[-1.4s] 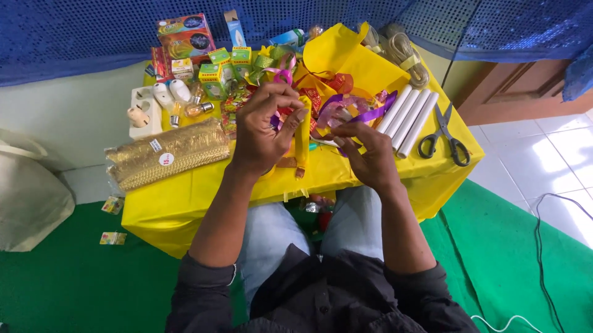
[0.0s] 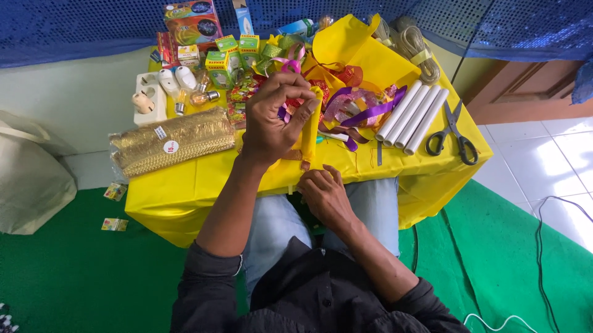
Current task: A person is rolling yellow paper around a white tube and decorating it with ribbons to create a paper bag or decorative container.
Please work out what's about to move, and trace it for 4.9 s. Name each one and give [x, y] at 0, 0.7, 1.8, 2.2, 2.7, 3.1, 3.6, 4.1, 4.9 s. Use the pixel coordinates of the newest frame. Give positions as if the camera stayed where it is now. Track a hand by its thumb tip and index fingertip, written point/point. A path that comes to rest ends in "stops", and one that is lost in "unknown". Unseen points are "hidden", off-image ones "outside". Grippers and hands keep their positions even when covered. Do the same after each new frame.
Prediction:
yellow paper-wrapped tube: [310, 125] [310, 127] [312, 128] [311, 130] [312, 131] [311, 133] [315, 135] [319, 136] [319, 139]
small piece of clear tape: [300, 188] [300, 188] [298, 187] [322, 171] [351, 110] [329, 130] hidden hidden hidden
left hand: [316, 100]/[314, 99] [314, 102]/[313, 101] [317, 107]/[317, 102] [316, 108]/[316, 105] [319, 112]/[325, 108] [320, 112]/[324, 110] [322, 118]/[320, 109] [330, 124]/[323, 118] [328, 125]/[329, 129]
right hand: [300, 188]/[298, 184] [317, 172]/[314, 169] [300, 186]/[299, 184] [324, 168]/[321, 168] [364, 106]/[362, 113] [333, 128]/[332, 131] [328, 135]/[326, 138] [336, 136]/[330, 139] [344, 118]/[343, 122]

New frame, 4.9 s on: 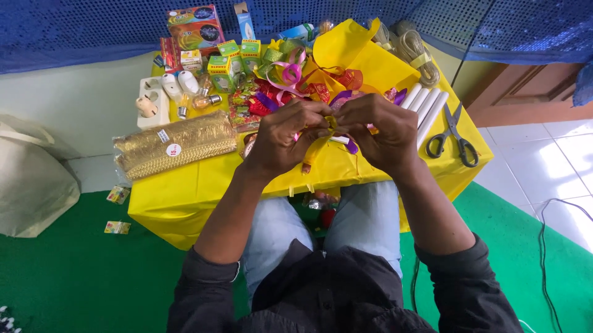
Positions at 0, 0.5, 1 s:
right hand: [343, 119]/[341, 123] [338, 132]/[329, 136] [330, 134]/[323, 132]

